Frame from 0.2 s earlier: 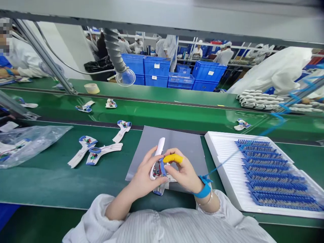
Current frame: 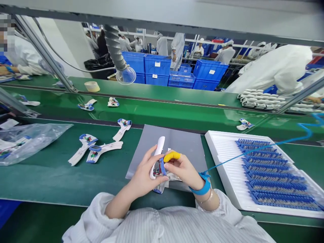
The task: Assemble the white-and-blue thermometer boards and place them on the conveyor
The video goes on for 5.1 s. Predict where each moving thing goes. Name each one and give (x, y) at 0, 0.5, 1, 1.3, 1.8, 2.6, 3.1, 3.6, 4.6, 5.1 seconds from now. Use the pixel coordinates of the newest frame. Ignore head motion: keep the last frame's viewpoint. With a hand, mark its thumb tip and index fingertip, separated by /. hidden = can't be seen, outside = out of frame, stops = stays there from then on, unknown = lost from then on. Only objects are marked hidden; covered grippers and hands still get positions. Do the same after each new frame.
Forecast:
white-and-blue thermometer assembly: (158, 163) (158, 160) (158, 164) (156, 163) (155, 155) (196, 149) stops
white-and-blue thermometer assembly: (123, 128) (123, 128) (123, 128) (123, 128) (123, 128) (137, 119) (148, 151) (147, 173) (149, 156) (152, 162)
left hand: (166, 177)/(165, 156) (163, 172)/(162, 155) (165, 178)/(161, 156) (166, 176)/(159, 156) (159, 165)/(157, 149) (141, 131)/(137, 122) (136, 152)/(152, 144) (152, 175)/(160, 156) (157, 169)/(153, 154) (159, 173)/(155, 156)
right hand: (165, 164)/(164, 163) (168, 165)/(166, 168) (164, 163)/(161, 164) (158, 164)/(157, 165) (156, 157)/(155, 157) (176, 134)/(171, 136) (157, 156)/(153, 148) (160, 168)/(151, 160) (159, 162)/(157, 164) (159, 163)/(158, 166)

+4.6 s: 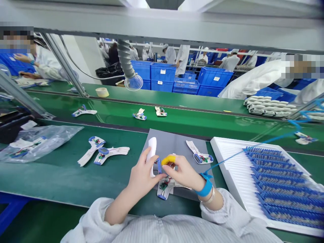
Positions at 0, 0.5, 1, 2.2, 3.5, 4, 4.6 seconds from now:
white-and-blue thermometer assembly: (154, 161) (157, 166) (157, 165) (177, 153) stops
white-and-blue thermometer assembly: (140, 115) (140, 115) (140, 115) (161, 116) (175, 116) (126, 130) (123, 131)
white-and-blue thermometer assembly: (161, 112) (161, 112) (161, 112) (161, 112) (184, 112) (133, 127) (138, 136)
small round blue cap: hidden hidden hidden hidden hidden (183, 122) (195, 125)
left hand: (162, 173)/(158, 158) (164, 178)/(160, 161) (166, 176)/(160, 158) (160, 153)/(160, 148) (159, 151)/(161, 149) (142, 145)/(145, 144) (118, 140)/(120, 135)
right hand: (165, 166)/(162, 168) (164, 167)/(163, 171) (161, 167)/(159, 168) (165, 123)/(166, 120) (179, 121)/(181, 118) (138, 132)/(136, 132) (192, 122)/(194, 121)

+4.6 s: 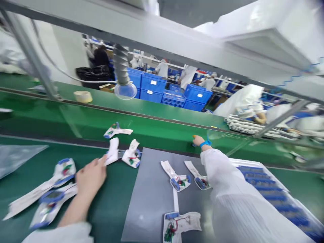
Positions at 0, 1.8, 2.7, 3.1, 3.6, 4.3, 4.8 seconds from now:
white-and-blue thermometer assembly: (112, 153) (101, 152) (99, 158) (90, 157) (85, 169) outside outside
white-and-blue thermometer assembly: (117, 131) (117, 131) (117, 131) (148, 136) (149, 158) (145, 158) (145, 158)
small round blue cap: (194, 144) (152, 171) (146, 176) (146, 176) (146, 176) (145, 178) (33, 240)
left hand: (105, 165)/(107, 156) (96, 152)/(99, 149) (92, 157)/(96, 154) (81, 159)/(86, 156) (76, 175)/(72, 167) outside outside
right hand: (189, 139)/(190, 137) (154, 173)/(148, 173) (147, 145)/(144, 141) (157, 139)/(157, 136) (158, 154)/(155, 146) (150, 178)/(146, 181) outside

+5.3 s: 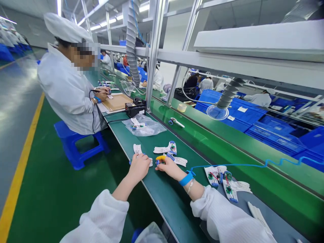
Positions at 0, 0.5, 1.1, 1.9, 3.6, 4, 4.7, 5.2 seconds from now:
left hand: (149, 161)/(151, 164) (149, 162)/(150, 164) (149, 162)/(150, 163) (153, 162)/(154, 162) (160, 164)/(158, 160) (157, 165)/(155, 161) stops
right hand: (158, 165)/(156, 161) (155, 165)/(152, 159) (153, 161)/(153, 157) (158, 160)/(155, 157) (158, 164)/(157, 164) (159, 162)/(158, 160) stops

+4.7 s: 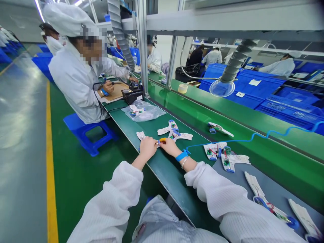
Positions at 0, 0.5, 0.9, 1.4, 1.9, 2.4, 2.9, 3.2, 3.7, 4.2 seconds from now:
white-and-blue thermometer assembly: (146, 140) (146, 139) (146, 140) (146, 140) (146, 139) (145, 140) (144, 134) (144, 140) stops
white-and-blue thermometer assembly: (219, 129) (219, 129) (219, 129) (219, 129) (219, 129) (219, 129) (290, 162) (292, 167) outside outside
left hand: (158, 144)/(157, 144) (157, 144)/(157, 144) (158, 143)/(158, 144) (157, 144)/(158, 143) (157, 144)/(157, 144) (156, 145)/(157, 140) (157, 137)/(154, 133) (207, 165)/(205, 159) (262, 203)/(264, 203) outside/(277, 231)
right hand: (160, 143)/(159, 144) (158, 142)/(161, 145) (159, 141)/(161, 144) (158, 142)/(161, 144) (157, 143)/(160, 146) (160, 143)/(164, 145) (274, 152)/(276, 150) (276, 166)/(278, 164) (295, 231)/(274, 213) outside

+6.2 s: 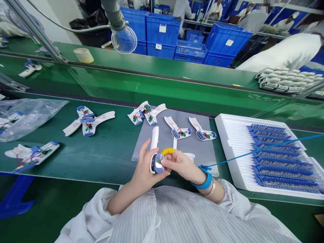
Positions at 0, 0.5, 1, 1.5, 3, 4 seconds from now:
white-and-blue thermometer assembly: (153, 113) (153, 113) (153, 113) (137, 132) (143, 172) (145, 170)
white-and-blue thermometer assembly: (156, 157) (144, 155) (134, 151) (148, 140) stops
left hand: (167, 171)/(158, 151) (154, 163)/(149, 147) (141, 150)/(139, 145) (133, 138)/(132, 127) (142, 160)/(153, 150) (135, 150)/(155, 161)
right hand: (161, 161)/(161, 162) (146, 160)/(150, 156) (146, 129)/(148, 127) (147, 145)/(142, 138) (153, 161)/(148, 155) (148, 158)/(145, 153)

